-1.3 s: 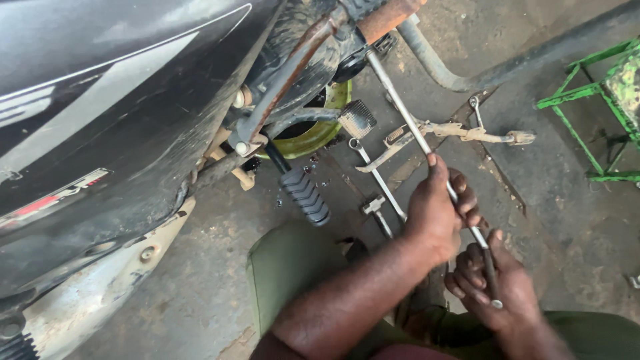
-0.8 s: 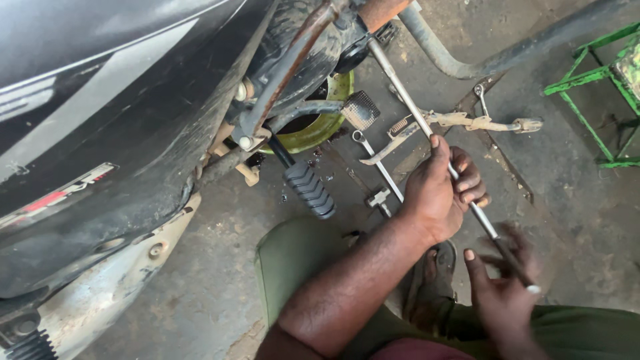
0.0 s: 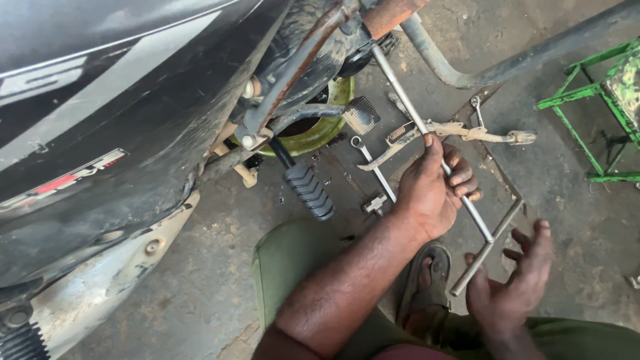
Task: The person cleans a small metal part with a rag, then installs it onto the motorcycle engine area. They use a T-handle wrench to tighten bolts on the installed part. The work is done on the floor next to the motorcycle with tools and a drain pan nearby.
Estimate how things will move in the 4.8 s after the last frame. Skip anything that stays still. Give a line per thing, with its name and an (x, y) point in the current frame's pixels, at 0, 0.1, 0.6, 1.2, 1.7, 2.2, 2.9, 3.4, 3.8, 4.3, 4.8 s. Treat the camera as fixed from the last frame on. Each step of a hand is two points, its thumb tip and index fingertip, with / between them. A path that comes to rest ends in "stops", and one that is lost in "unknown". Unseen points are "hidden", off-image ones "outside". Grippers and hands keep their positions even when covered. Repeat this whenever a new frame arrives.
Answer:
T-handle socket wrench: (447, 170) (446, 171) (445, 172) (442, 169) (417, 185) (400, 192) (398, 186) (404, 179) (404, 177) (395, 180) (400, 181)
left hand: (426, 136)/(447, 166) (425, 134)/(446, 164) (416, 129)/(441, 157) (409, 125)/(436, 151) (386, 143)/(411, 166) (369, 142)/(393, 168) (365, 134)/(393, 162) (370, 128)/(395, 155) (366, 123)/(390, 150) (359, 119)/(380, 143) (357, 108)/(377, 121)
right hand: (493, 246)/(481, 242) (494, 245)/(485, 242) (493, 239)/(465, 249) (494, 239)/(487, 240) (469, 244)/(449, 251) (436, 266)/(424, 260) (438, 251)/(430, 247) (464, 239)/(442, 243) (444, 251)/(426, 247) (453, 245)/(434, 254) (444, 220)/(430, 243)

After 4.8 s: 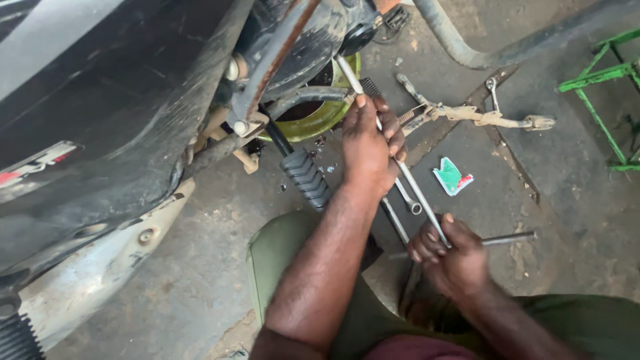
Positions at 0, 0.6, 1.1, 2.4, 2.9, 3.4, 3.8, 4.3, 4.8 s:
T-handle socket wrench: (405, 172) (413, 171) (411, 168) (447, 154) (452, 154) (450, 155) (450, 154) (420, 175) (414, 186)
left hand: (361, 93)/(381, 107) (367, 97)/(376, 87) (370, 95)/(380, 82) (447, 112)/(455, 106) (451, 123)/(464, 125) (462, 143)/(444, 119) (461, 140)/(445, 122) (431, 162)/(419, 167) (415, 202)/(398, 192)
right hand: (450, 213)/(434, 236) (438, 219)/(440, 209) (435, 218)/(445, 204) (475, 207)/(463, 205) (465, 219)/(492, 201) (473, 213)/(480, 210) (476, 211)/(480, 210) (485, 253)/(483, 207) (491, 259)/(482, 211)

